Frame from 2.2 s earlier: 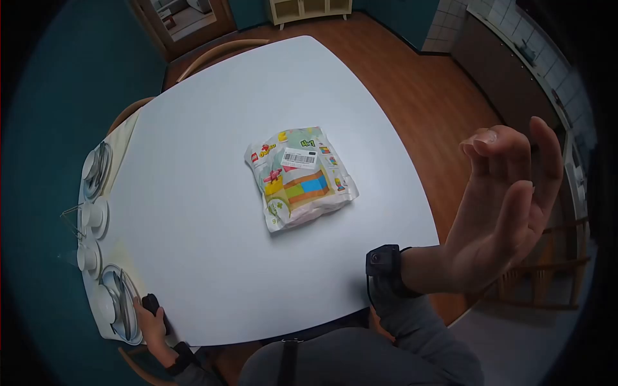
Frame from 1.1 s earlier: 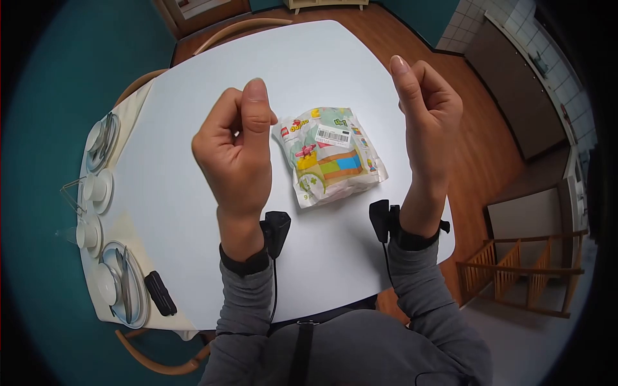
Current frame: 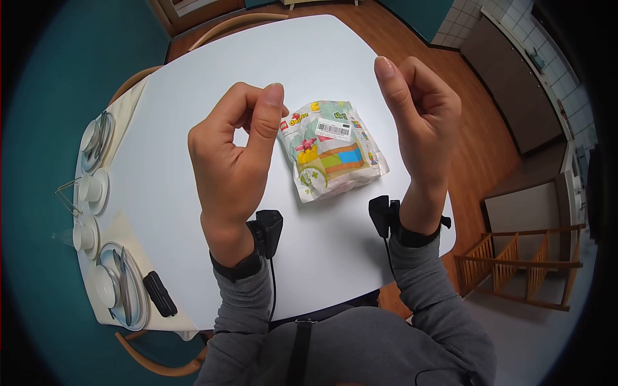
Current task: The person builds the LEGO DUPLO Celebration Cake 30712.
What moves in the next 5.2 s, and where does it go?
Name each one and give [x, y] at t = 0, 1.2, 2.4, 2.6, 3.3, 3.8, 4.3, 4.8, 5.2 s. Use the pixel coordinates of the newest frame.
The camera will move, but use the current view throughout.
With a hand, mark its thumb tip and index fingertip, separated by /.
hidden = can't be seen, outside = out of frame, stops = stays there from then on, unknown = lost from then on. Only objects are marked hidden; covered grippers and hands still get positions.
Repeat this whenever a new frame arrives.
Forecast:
left hand: [279, 85]/[276, 115] [264, 78]/[265, 107] [214, 75]/[224, 104] [226, 80]/[231, 110] [222, 82]/[228, 107] [229, 84]/[231, 107] [227, 89]/[229, 111] [231, 87]/[232, 108] [240, 87]/[239, 107]
right hand: [376, 62]/[391, 104] [362, 61]/[384, 102] [346, 71]/[370, 106] [339, 76]/[363, 108] [326, 88]/[358, 116] [323, 93]/[346, 114] [324, 95]/[351, 117] [322, 96]/[353, 119] [321, 98]/[345, 117]

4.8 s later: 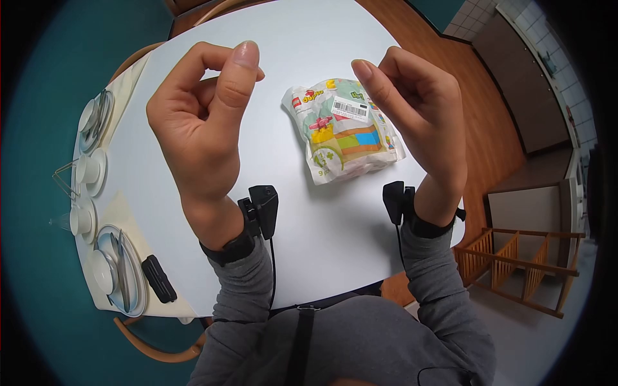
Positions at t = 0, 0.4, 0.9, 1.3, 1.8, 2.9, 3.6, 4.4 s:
LEGO DUPLO paper bag: [344, 131] [344, 131] [344, 131] [344, 131] [344, 131] [344, 131] [331, 122] [342, 137]
left hand: [249, 47]/[247, 74] [260, 47]/[256, 73] [294, 62]/[289, 80] [291, 62]/[288, 78] unknown
right hand: [353, 69]/[384, 98] [352, 71]/[374, 95] [344, 75]/[364, 92] [343, 77]/[369, 96] [345, 76]/[363, 91] [350, 67]/[372, 87] [380, 91]/[386, 92] [401, 159]/[392, 140]

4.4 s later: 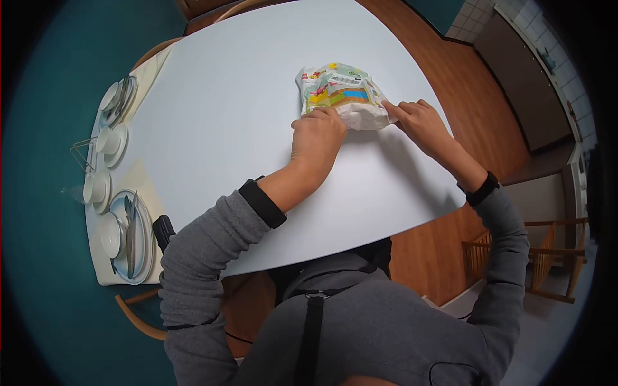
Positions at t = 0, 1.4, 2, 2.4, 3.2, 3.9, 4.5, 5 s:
LEGO DUPLO paper bag: [343, 96] [337, 64] [226, 9] [197, 113] [191, 121] stops
folded instruction leaflet: hidden hidden [315, 92] [315, 92] [327, 89] [262, 85] stops
coral pink square brick: hidden [356, 109] [356, 109] [356, 109] [356, 109] [356, 109] [352, 100] [352, 124]
white curved brick: hidden [355, 123] [355, 123] [355, 123] [355, 123] [355, 123] [355, 123] [358, 144]
brown rectangular plate: hidden hidden [354, 89] [354, 89] [354, 89] [354, 89] [348, 81] [342, 81]
brown rectangular plate: hidden hidden hidden [342, 96] [342, 96] hidden hidden [324, 88]
left hand: [315, 123]/[313, 113] [291, 60]/[275, 51] [175, 32]/[169, 27] [177, 148]/[174, 137] [303, 97]/[307, 87] [344, 108]/[346, 82] [374, 110]/[357, 80] [368, 132]/[352, 95]
right hand: [396, 119]/[386, 101] [407, 64]/[410, 60] [394, 91]/[397, 85] [370, 128]/[373, 96] [370, 140]/[366, 107] [367, 140]/[363, 108] stops

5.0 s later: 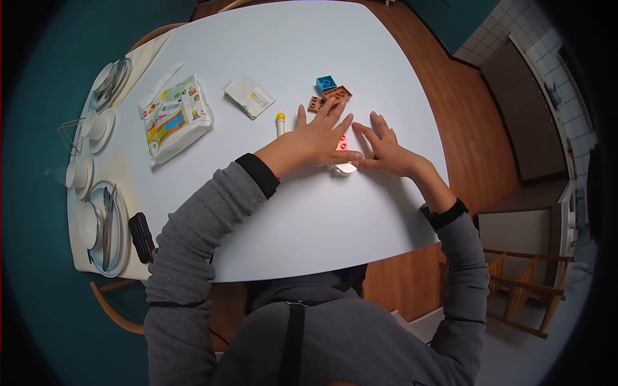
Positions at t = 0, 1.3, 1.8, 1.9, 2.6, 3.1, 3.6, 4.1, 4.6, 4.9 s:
blue square brick: [325, 85] [325, 85] [325, 85] [325, 85] [325, 85] [325, 85] [328, 85] [307, 114] [303, 121] [303, 121]
lime green square brick: [328, 120] [328, 120] [328, 120] [328, 120] [328, 120] [328, 120] [284, 165] [285, 164] [285, 165] [283, 152]
coral pink flower piece: [311, 150] [311, 150] [311, 150] [311, 150] [311, 150] [311, 150] [308, 179] stops
brown rectangular plate: [317, 104] [342, 117] [334, 122] stops
left hand: [358, 155]/[347, 111] [350, 130]/[337, 89] [350, 118]/[325, 77] unknown

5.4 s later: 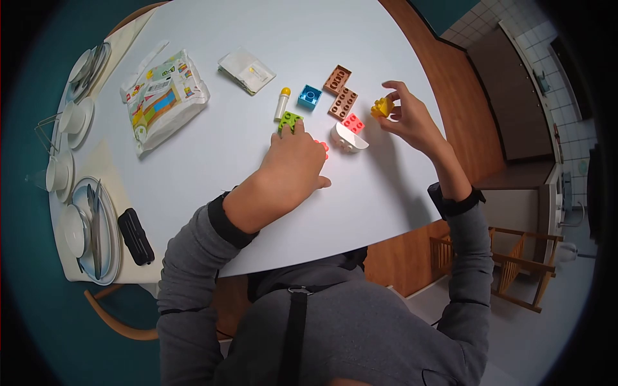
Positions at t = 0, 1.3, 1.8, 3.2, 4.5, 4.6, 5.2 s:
folded instruction leaflet: [247, 71] [247, 71] [247, 71] [299, 36] [356, 173] [354, 172] [350, 175]
yellow square brick: [382, 107] [368, 93] stops
white curved brick: [349, 138] [346, 137] [342, 161] [355, 154] hidden hidden hidden
left hand: [321, 180]/[294, 158] [315, 175]/[302, 155] [320, 170]/[302, 151] [289, 51]/[273, 45] [360, 190]/[356, 172] [325, 196]/[320, 180] [317, 198]/[314, 177]
right hand: [380, 114]/[382, 92] [353, 148]/[355, 132] [357, 158]/[351, 147] [368, 199]/[370, 187] [387, 188]/[390, 165] [393, 185]/[394, 166] [382, 184]/[378, 168]

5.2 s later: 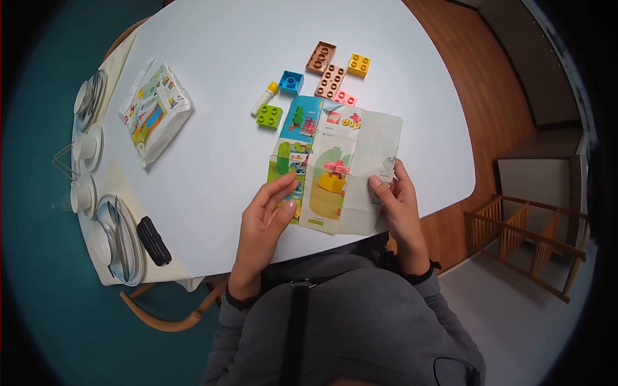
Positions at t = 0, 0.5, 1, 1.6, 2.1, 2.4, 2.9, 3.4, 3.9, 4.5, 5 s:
folded instruction leaflet: [334, 166] [334, 172] [333, 172] [343, 178] [328, 186] [316, 185] [312, 189] [310, 179] stops
left hand: [291, 198]/[293, 174] [309, 201]/[311, 178] [314, 205]/[308, 175] [343, 217]/[310, 163] [294, 209]/[293, 174] [262, 215]/[273, 176] [221, 217]/[259, 175] [220, 203]/[230, 154] [272, 216]/[271, 190] [289, 217]/[283, 181] [292, 215]/[276, 177]
right hand: [373, 174]/[372, 153] [361, 182]/[363, 157] [370, 177]/[372, 151] [362, 190]/[349, 177] [365, 185]/[355, 164] [367, 182]/[358, 168] [364, 182]/[356, 166] [362, 185]/[355, 168] [362, 184]/[356, 165] stops

